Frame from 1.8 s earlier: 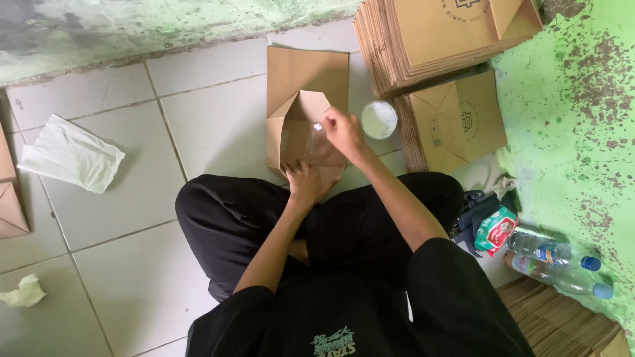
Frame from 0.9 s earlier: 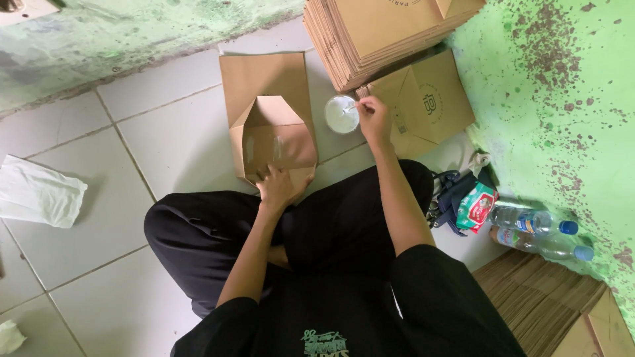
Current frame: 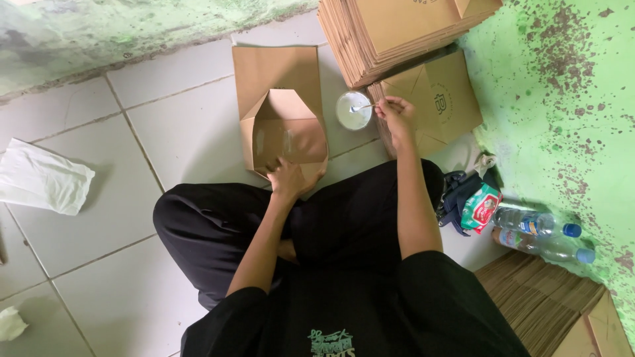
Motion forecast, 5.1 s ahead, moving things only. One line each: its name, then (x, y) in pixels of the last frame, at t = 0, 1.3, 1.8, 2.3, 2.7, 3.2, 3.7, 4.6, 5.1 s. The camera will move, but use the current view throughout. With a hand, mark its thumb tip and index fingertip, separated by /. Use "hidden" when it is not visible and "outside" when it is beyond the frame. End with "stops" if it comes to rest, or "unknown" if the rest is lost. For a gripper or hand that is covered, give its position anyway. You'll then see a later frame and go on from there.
small thin glue brush: (364, 107) (314, 135) (312, 138) (314, 148) (336, 126) (369, 93) (362, 106) (369, 97) (276, 142)
right hand: (378, 100)/(382, 99) (314, 129)/(322, 137) (311, 133)/(318, 139) (310, 144)/(319, 149) (314, 138)/(320, 143) (376, 91)/(385, 75) (362, 104)/(365, 94) (381, 91)/(381, 85) (279, 137)/(278, 138)

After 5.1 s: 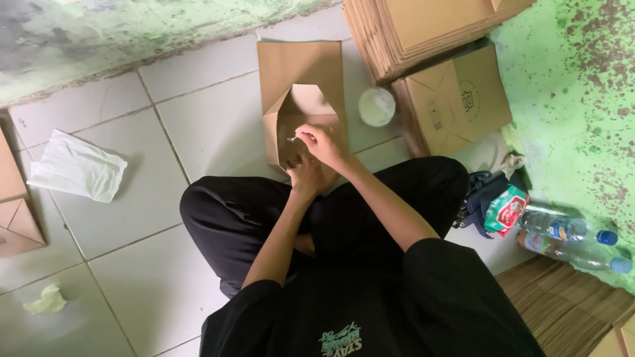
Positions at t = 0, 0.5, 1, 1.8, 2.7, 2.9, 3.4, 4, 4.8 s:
small thin glue brush: (296, 137) (304, 122) (314, 143) (290, 133) (298, 112) (341, 94) (380, 116) (382, 107) (382, 107)
left hand: (334, 174)/(313, 159) (342, 171)/(313, 161) (343, 171)/(314, 162) (340, 172)/(311, 158) (342, 172)/(313, 161) (342, 173)/(311, 159) (328, 170)/(310, 164) (327, 165)/(308, 158) (276, 132)/(292, 133)
right hand: (299, 132)/(298, 133) (308, 120)/(305, 120) (316, 144)/(318, 148) (296, 130)/(297, 135) (306, 111)/(303, 112) (357, 90)/(355, 90) (381, 117)/(387, 111) (345, 134)/(342, 131) (327, 126)/(333, 129)

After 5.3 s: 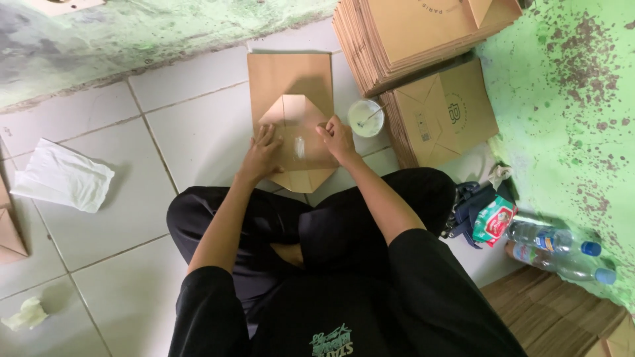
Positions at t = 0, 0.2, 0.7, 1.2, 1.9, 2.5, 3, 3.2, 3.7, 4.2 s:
brown paper bag with folded base: (294, 121) (293, 121) (294, 122) (292, 131) (296, 134) stops
left hand: (280, 173)/(282, 139) (282, 172)/(278, 143) (279, 161)/(278, 162) (284, 171)/(278, 161) (283, 185)/(278, 154) (284, 177)/(279, 159) stops
right hand: (317, 127)/(328, 131) (313, 139)/(323, 137) (320, 165)/(311, 144) (336, 138)/(341, 127) (371, 109)/(377, 105) (367, 103)/(374, 101) (364, 101)/(372, 91) (365, 102)/(371, 97) (369, 107)/(377, 95) (365, 112)/(366, 108)

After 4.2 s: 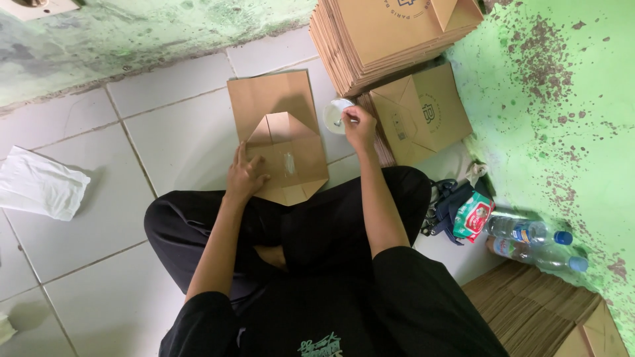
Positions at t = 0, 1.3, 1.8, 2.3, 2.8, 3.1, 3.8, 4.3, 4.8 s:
small thin glue brush: (344, 119) (348, 114) (324, 114) (262, 139) (253, 144) (252, 143) (261, 131) (271, 123) (269, 127)
left hand: (268, 179)/(262, 163) (269, 178)/(251, 142) (267, 166)/(251, 141) (267, 168)/(249, 141) (267, 168)/(253, 143) (265, 168)/(253, 142) (266, 169)/(242, 135) (267, 169)/(242, 137) (267, 169)/(248, 137)
right hand: (343, 114)/(343, 110) (361, 106)/(367, 102) (336, 106)/(342, 101) (269, 134)/(272, 125) (260, 142)/(258, 140) (259, 142)/(258, 141) (268, 134)/(269, 136) (279, 127)/(278, 128) (275, 134)/(275, 135)

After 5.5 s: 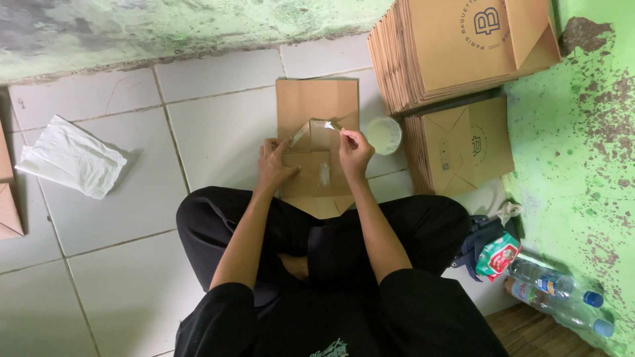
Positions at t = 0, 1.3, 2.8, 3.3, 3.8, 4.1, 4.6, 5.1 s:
brown paper bag with folded base: (317, 146) (319, 147) (319, 145) (323, 135) (325, 123) stops
small thin glue brush: (335, 128) (347, 133) (364, 143) (401, 138) (389, 134) (400, 129) (397, 138) (341, 187)
left hand: (299, 172)/(290, 139) (299, 172)/(291, 140) (298, 171)/(282, 142) (302, 179)/(279, 146) (299, 158)/(285, 160) (328, 177)/(322, 169) (321, 199)/(327, 179) (319, 203)/(326, 177)
right hand: (342, 133)/(342, 132) (357, 129)/(358, 127) (373, 138)/(370, 138) (412, 131)/(413, 128) (392, 130)/(395, 125) (407, 125)/(411, 121) (401, 131)/(403, 129) (343, 181)/(341, 179)

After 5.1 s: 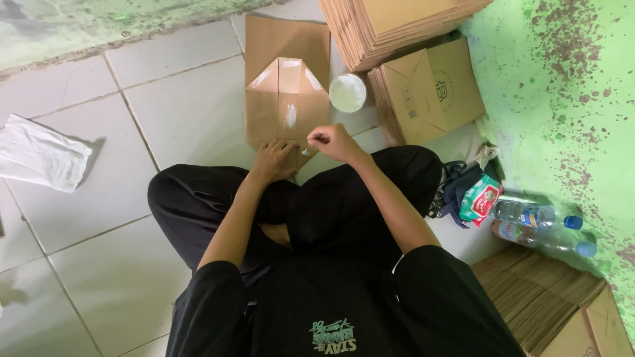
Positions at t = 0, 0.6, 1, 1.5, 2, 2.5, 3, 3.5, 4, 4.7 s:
brown paper bag with folded base: (287, 91) (287, 92) (287, 92) (287, 92) (282, 97) (270, 85) (278, 82) (278, 82) (274, 83) (270, 82)
small thin glue brush: (308, 148) (317, 145) (307, 153) (305, 153) (324, 126) (319, 126) (281, 139) (273, 142) (267, 140) (311, 131)
left hand: (294, 173)/(297, 146) (294, 173)/(297, 146) (295, 173)/(296, 147) (294, 173)/(297, 146) (297, 177)/(300, 147) (304, 155)/(298, 133) (261, 143)/(258, 131) (258, 144)/(257, 132) (255, 144)/(255, 132) (252, 148)/(255, 134)
right hand: (309, 142)/(306, 140) (315, 141)/(314, 141) (306, 150)/(305, 150) (304, 146)/(304, 147) (331, 117)/(330, 115) (325, 117)/(326, 113) (283, 131)/(281, 127) (273, 133)/(272, 133) (268, 131)/(266, 131) (318, 118)/(321, 114)

